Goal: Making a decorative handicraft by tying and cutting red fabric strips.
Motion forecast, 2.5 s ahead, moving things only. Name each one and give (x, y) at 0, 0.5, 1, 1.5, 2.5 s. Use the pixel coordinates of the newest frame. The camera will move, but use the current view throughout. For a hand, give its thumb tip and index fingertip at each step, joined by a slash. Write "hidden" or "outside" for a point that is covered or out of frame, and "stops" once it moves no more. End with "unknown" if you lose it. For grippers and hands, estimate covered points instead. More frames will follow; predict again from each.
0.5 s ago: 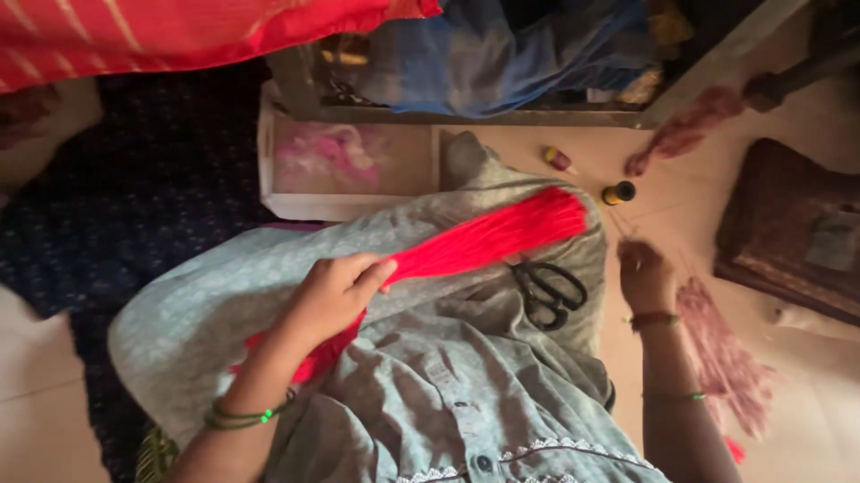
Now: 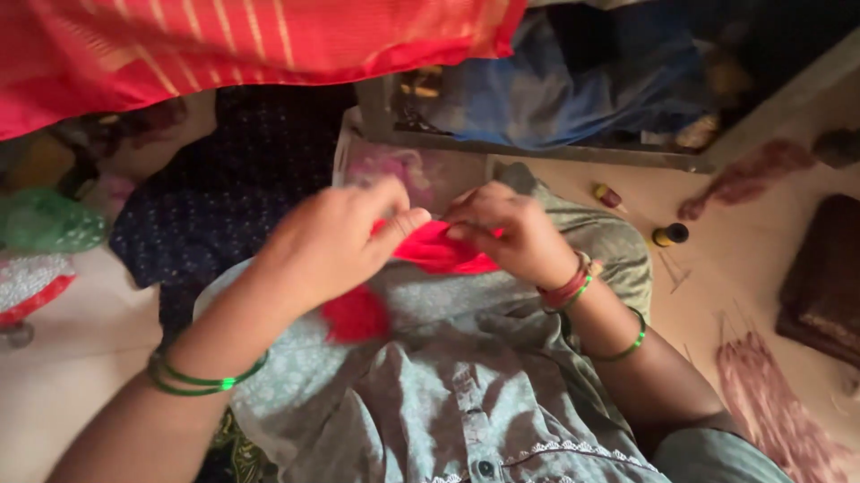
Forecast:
bundle of red threads: (423, 251) (413, 210) (408, 206) (406, 220) (400, 228)
left hand: (419, 220)/(391, 214) (402, 190)/(381, 182) (398, 181)/(394, 170) (426, 193)/(433, 169) (433, 187)/(422, 180)
right hand: (455, 239)/(449, 222) (471, 202)/(466, 172) (486, 192)/(483, 193) (418, 216)/(409, 193) (425, 213)/(419, 194)

